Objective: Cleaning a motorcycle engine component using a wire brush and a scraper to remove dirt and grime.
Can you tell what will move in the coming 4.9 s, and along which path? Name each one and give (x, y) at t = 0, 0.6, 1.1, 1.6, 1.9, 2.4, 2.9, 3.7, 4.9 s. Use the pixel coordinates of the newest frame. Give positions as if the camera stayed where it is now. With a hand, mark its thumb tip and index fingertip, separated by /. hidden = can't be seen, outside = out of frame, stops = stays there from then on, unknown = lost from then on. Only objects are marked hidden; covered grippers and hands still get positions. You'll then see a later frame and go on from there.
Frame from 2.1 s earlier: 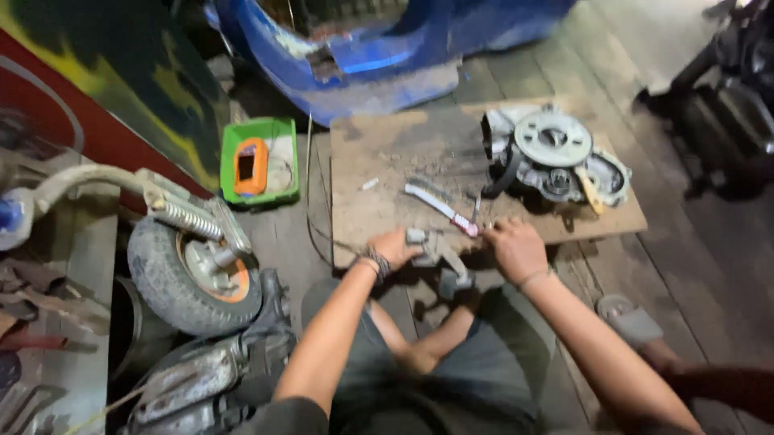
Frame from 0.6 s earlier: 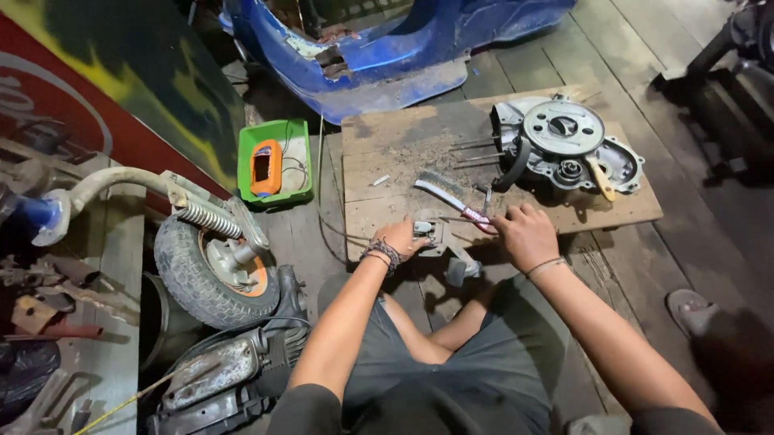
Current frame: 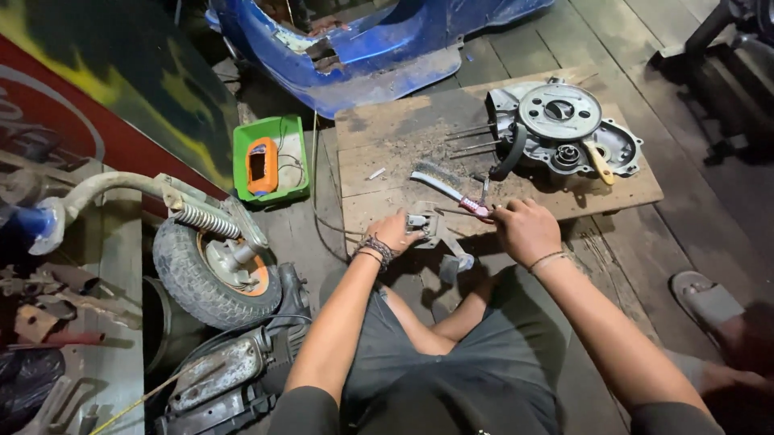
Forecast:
long flat screwdriver scraper: (484, 216) (475, 216) (473, 218) (479, 218) (469, 219) (483, 221) (467, 222) (474, 230) (476, 232)
right hand: (499, 222)/(499, 218) (488, 218)/(486, 215) (482, 225)/(481, 219) (493, 223)/(493, 219) (476, 225)/(474, 222) (497, 227)/(498, 223) (467, 222)/(468, 226) (482, 230)/(482, 237) (483, 234)/(482, 234)

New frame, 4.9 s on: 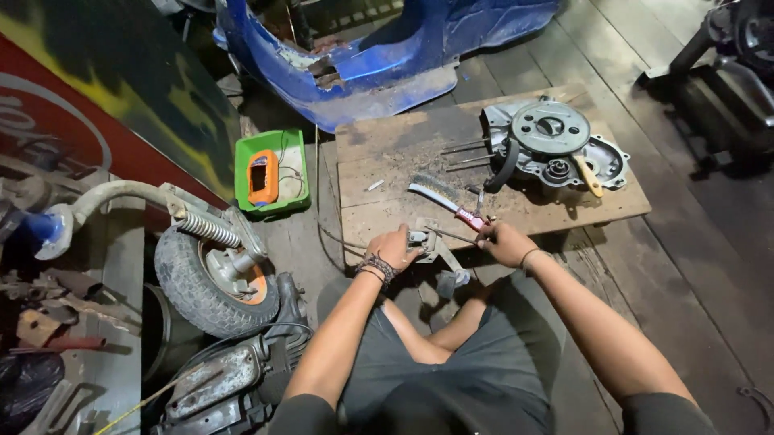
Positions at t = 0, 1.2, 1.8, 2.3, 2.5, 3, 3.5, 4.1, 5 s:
long flat screwdriver scraper: (473, 242) (473, 233) (474, 239) (483, 237) (482, 234) (474, 231) (477, 234) (471, 226) (471, 227)
right hand: (479, 244)/(478, 244) (478, 238)/(477, 232) (487, 239)/(485, 242) (495, 243)/(492, 236) (493, 244)/(490, 235) (481, 233)/(479, 232) (493, 243)/(491, 235) (479, 235)/(472, 228) (473, 227)/(474, 230)

